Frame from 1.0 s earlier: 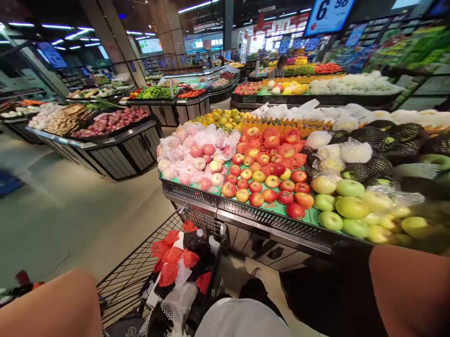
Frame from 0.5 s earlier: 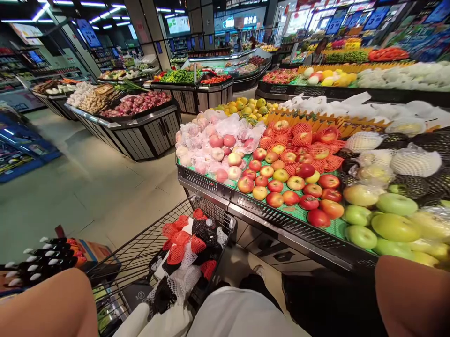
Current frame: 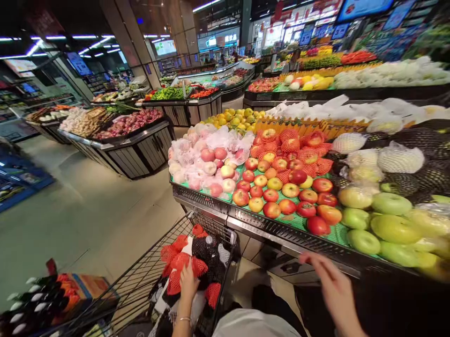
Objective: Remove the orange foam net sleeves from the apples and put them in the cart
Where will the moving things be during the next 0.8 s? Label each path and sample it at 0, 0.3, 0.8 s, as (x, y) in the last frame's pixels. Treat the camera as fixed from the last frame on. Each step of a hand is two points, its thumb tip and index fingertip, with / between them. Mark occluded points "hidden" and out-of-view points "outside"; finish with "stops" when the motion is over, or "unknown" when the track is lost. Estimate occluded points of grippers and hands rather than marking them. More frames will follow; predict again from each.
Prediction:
orange foam net sleeve: (198, 268) (204, 266) (273, 217)
left hand: (191, 275)/(188, 258) (196, 265)/(194, 260) (255, 224)/(254, 216)

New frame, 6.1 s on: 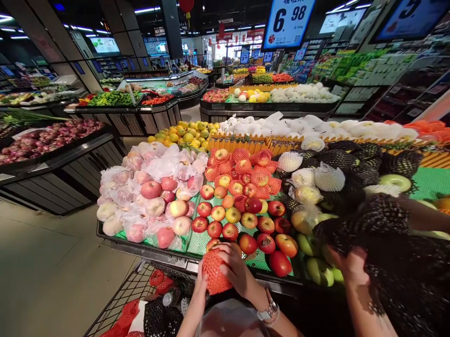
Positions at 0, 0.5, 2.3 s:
orange foam net sleeve: (214, 271) (191, 254) (193, 250)
red-yellow apple: (214, 268) (194, 252) (191, 248)
right hand: (221, 262)/(212, 265) (212, 277)/(205, 273) (210, 286)/(204, 292)

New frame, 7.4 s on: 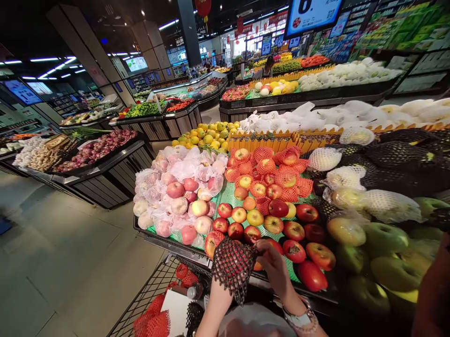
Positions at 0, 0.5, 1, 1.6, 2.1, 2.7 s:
black foam net sleeve: (233, 266) (234, 260) (243, 257) (229, 221) (234, 180) (228, 189)
red apple: (235, 260) (236, 254) (243, 253) (230, 220) (234, 180) (228, 189)
right hand: (254, 254)/(255, 254) (243, 259)/(243, 237) (244, 268)/(242, 246) (246, 251)/(247, 229) (262, 258)/(258, 245) (263, 260)/(258, 259)

